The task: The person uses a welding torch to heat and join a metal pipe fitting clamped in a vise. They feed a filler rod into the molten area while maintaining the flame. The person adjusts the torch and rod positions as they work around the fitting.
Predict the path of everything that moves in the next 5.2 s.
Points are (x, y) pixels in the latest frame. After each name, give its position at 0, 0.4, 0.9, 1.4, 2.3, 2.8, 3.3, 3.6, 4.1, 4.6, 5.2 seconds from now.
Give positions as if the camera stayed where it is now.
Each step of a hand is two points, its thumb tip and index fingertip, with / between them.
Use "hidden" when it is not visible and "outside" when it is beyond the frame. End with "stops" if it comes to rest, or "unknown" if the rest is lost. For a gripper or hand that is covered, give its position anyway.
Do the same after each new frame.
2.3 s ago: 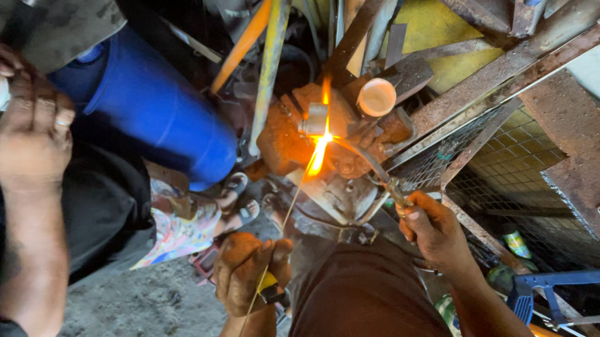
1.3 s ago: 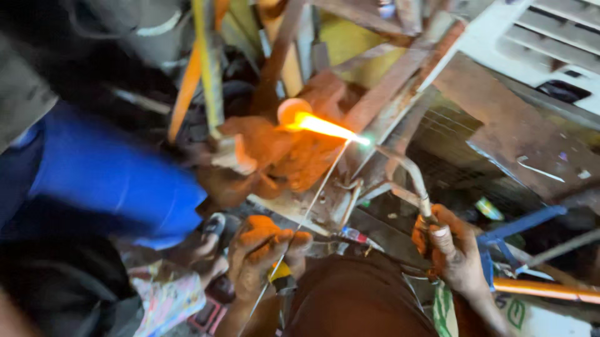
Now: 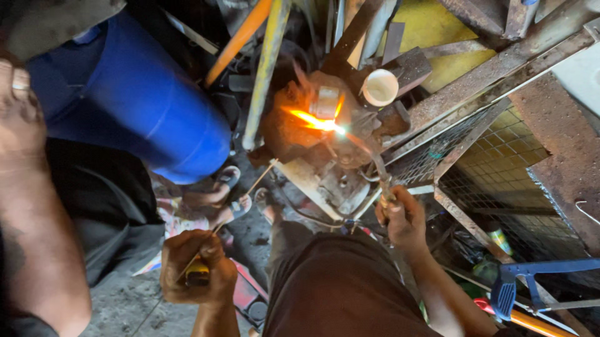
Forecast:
gas welding torch: (382, 173) (378, 175) (377, 174) (378, 175) (376, 181) (387, 184) (380, 196) (375, 207) (371, 209) (371, 210) (364, 215)
thin metal filler rod: (222, 223) (220, 211) (202, 209) (191, 212) (192, 224) (187, 228) (149, 207) (147, 203) (153, 190) (137, 162) (140, 158)
yellow lighter with black tip: (197, 272) (187, 269) (180, 258) (171, 253) (178, 256) (175, 261) (151, 224) (151, 219) (152, 201) (143, 178) (138, 176)
left hand: (209, 233)/(205, 233) (201, 227)/(196, 228) (193, 218)/(188, 215) (189, 219)/(176, 218) (198, 222)/(184, 222) (189, 224)/(181, 222) (168, 193)/(166, 185) (174, 182)/(168, 176) (187, 169)/(174, 163) (178, 151)/(159, 141) (169, 145)/(163, 137)
right hand: (394, 201)/(385, 206) (388, 202)/(381, 208) (386, 205)/(377, 205) (388, 207)/(376, 205) (382, 208)/(378, 214) (393, 217)/(383, 216) (385, 233)/(375, 226) (377, 246)/(366, 235) (366, 256)/(359, 244) (364, 253)/(357, 246) (353, 256)/(349, 252)

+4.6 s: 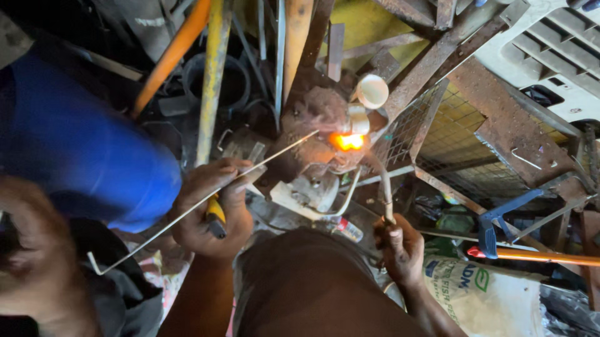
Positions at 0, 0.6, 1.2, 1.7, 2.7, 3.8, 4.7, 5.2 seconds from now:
gas welding torch: (386, 191) (382, 197) (382, 201) (377, 204) (380, 196) (408, 208) (378, 237) (363, 227)
thin metal filler rod: (204, 200) (211, 195) (208, 207) (206, 216) (180, 190) (232, 70) (220, 60) (170, 120)
yellow lighter with black tip: (216, 215) (215, 214) (212, 224) (202, 242) (171, 227) (226, 82) (197, 69) (121, 135)
left hand: (242, 179)/(223, 173) (237, 174)/(230, 168) (237, 183)/(226, 180) (222, 204)/(212, 198) (187, 192)/(178, 188) (245, 61)/(241, 60) (222, 50)/(218, 48) (166, 125)/(161, 115)
right hand: (396, 229)/(379, 226) (388, 234)/(374, 234) (388, 243)/(371, 237) (384, 242)/(369, 236) (388, 233)/(370, 230) (406, 246)/(387, 241) (368, 276)/(353, 267) (361, 261)/(348, 254)

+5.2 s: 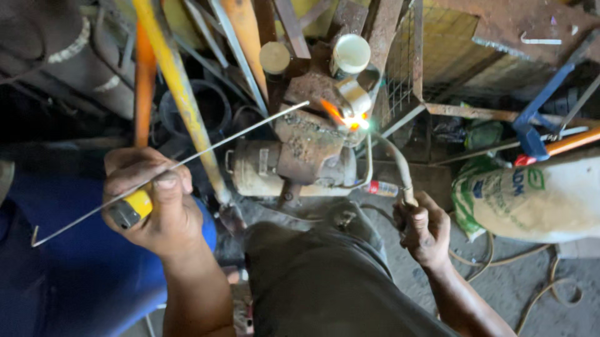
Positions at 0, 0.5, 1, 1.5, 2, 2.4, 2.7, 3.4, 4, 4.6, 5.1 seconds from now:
gas welding torch: (406, 178) (386, 201) (383, 215) (367, 223) (363, 231) (361, 237) (364, 242) (363, 245) (357, 235) stops
thin metal filler rod: (171, 168) (154, 141) (172, 117) (173, 107) (173, 96) (166, 85) (151, 44) (166, 41) (180, 126) (199, 147) (196, 151)
yellow lighter with black tip: (132, 208) (105, 163) (126, 130) (134, 117) (142, 104) (142, 92) (124, 54) (144, 46) (96, 137) (151, 162) (138, 171)
left hand: (170, 176)/(159, 168) (155, 145)/(150, 137) (179, 120)/(173, 110) (197, 110)/(184, 102) (207, 105)/(193, 90) (204, 94)/(192, 82) (167, 49)/(161, 49) (175, 40)/(172, 42) (155, 122)/(146, 114) (209, 147)/(195, 135) (194, 155)/(179, 141)
right hand: (421, 213)/(402, 210) (381, 244)/(370, 233) (368, 257)/(363, 246) (353, 260)/(348, 253) (344, 267)/(341, 259) (341, 269)/(336, 264) (343, 275)/(337, 267) (341, 280)/(336, 270) (342, 274)/(340, 259) (350, 269)/(341, 260) (349, 271)/(343, 257)

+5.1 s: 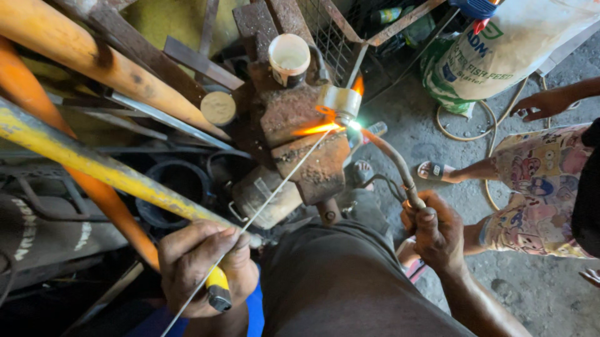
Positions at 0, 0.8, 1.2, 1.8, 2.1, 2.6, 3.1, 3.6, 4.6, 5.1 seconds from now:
thin metal filler rod: (246, 227) (257, 231) (268, 232) (274, 232) (275, 233) (275, 230) (273, 227) (246, 234) (140, 167) (128, 176)
yellow lighter with black tip: (217, 286) (230, 288) (250, 289) (255, 290) (257, 291) (258, 287) (256, 282) (229, 294) (128, 188) (127, 185)
left hand: (247, 232)/(226, 232) (258, 231)/(240, 231) (273, 233)/(254, 235) (278, 234)/(258, 236) (278, 233)/(258, 235) (278, 230)/(261, 231) (276, 229)/(259, 228) (243, 249)/(226, 238) (142, 159)/(141, 165) (142, 156)/(141, 157)

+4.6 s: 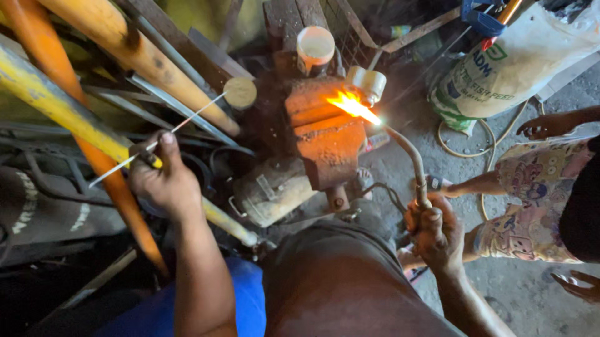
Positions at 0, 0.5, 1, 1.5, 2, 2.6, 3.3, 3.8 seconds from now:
gas welding torch: (419, 174) (425, 172) (419, 157) (404, 140) (400, 128) stops
thin metal filler rod: (164, 139) (151, 146) (247, 215) (318, 217) (351, 215) (367, 213) (374, 204) (374, 200)
yellow lighter with black tip: (150, 157) (150, 154) (221, 281) (310, 277) (355, 275) (381, 272) (392, 261) (389, 247)
left hand: (167, 131)/(164, 137) (167, 128)/(165, 130) (235, 223)/(222, 222) (321, 223)/(308, 228) (354, 222)/(349, 226) (369, 220)/(369, 222) (376, 211)/(377, 211) (372, 204)/(376, 203)
right hand: (437, 216)/(413, 208) (445, 213)/(419, 205) (443, 191)/(415, 190) (436, 167)/(406, 170) (436, 150)/(408, 159) (434, 141)/(403, 150) (429, 142)/(400, 150) (431, 138)/(409, 152)

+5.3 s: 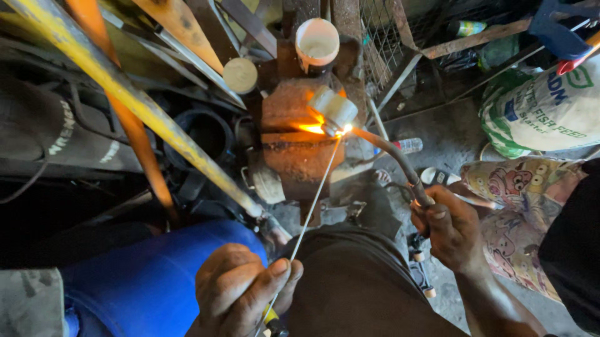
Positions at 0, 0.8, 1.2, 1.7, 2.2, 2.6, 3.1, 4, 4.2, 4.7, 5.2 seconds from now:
gas welding torch: (407, 168) (407, 168) (407, 168) (405, 167) (405, 163) (404, 165) (403, 170) (432, 163) (419, 171) (408, 174) (403, 174)
thin metal filler rod: (298, 243) (306, 241) (307, 240) (305, 240) (308, 238) (308, 235) (182, 205) (164, 133) (165, 136) (257, 251) (278, 250)
yellow lighter with black tip: (272, 320) (288, 315) (289, 314) (288, 313) (293, 310) (294, 304) (156, 271) (156, 148) (157, 151) (206, 332) (263, 297)
left hand: (302, 256)/(282, 265) (311, 247)/(292, 255) (313, 248)/(295, 256) (310, 247)/(293, 254) (310, 245)/(293, 254) (314, 239)/(297, 245) (184, 222)/(172, 231) (166, 101)/(168, 111) (167, 109)/(165, 114) (255, 267)/(224, 277) (293, 233)/(278, 240)
right hand: (440, 210)/(416, 212) (443, 206)/(415, 207) (443, 206)/(416, 208) (442, 208)/(415, 209) (442, 204)/(415, 205) (442, 205)/(415, 209) (441, 210)/(415, 213) (452, 204)/(425, 201) (445, 214)/(416, 209) (442, 220)/(410, 214) (437, 219)/(407, 215)

